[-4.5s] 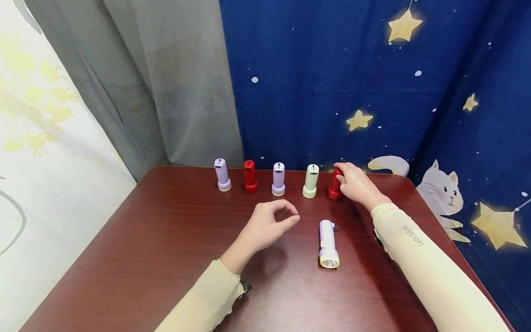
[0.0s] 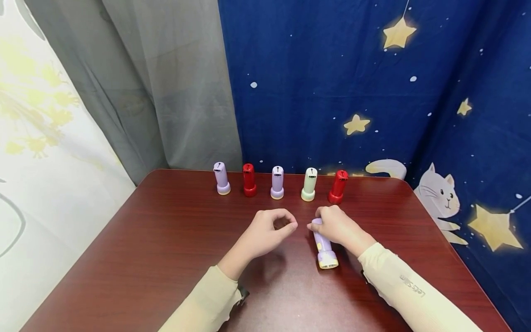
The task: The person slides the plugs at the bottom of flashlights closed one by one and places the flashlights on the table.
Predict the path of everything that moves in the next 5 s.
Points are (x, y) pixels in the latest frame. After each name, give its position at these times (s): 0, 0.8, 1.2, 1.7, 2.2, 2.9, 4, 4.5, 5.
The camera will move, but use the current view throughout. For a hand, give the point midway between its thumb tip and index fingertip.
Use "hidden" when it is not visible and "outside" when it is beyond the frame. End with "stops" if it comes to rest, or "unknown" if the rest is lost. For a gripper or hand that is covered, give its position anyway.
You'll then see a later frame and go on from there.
lavender flashlight with yellow rim: (324, 244) (306, 221) (297, 209) (294, 200) (290, 201) (291, 204) (291, 208) stops
left hand: (292, 226) (292, 210) (295, 203) (291, 199) (290, 201) stops
right hand: (308, 224) (296, 197) (290, 194) (290, 192) (294, 195) (291, 198) (291, 202) (290, 205) (289, 208)

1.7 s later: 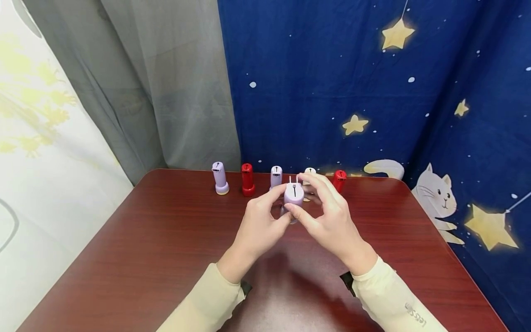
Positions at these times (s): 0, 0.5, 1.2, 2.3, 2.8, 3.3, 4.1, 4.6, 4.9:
lavender flashlight with yellow rim: (294, 200) (290, 201) (291, 204) (291, 208) (290, 209) (292, 210) (290, 213) (287, 213) (293, 223)
left hand: (291, 199) (290, 201) (288, 203) (289, 205) (288, 204) (287, 204) (286, 206) (286, 212) (292, 218)
right hand: (289, 192) (294, 195) (290, 198) (290, 202) (289, 205) (288, 208) (285, 212) (289, 206) (292, 207)

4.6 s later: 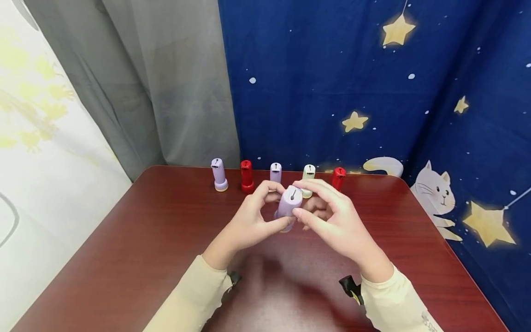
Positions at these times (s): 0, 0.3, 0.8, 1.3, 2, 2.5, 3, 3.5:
lavender flashlight with yellow rim: (288, 207) (293, 217) (299, 208) (300, 210) (304, 213) (332, 195) (373, 171) (364, 176)
left hand: (285, 208) (292, 214) (291, 216) (293, 214) (296, 218) (294, 216) (292, 217) (288, 222)
right hand: (289, 202) (292, 203) (304, 195) (305, 197) (307, 198) (343, 180) (378, 154) (365, 160)

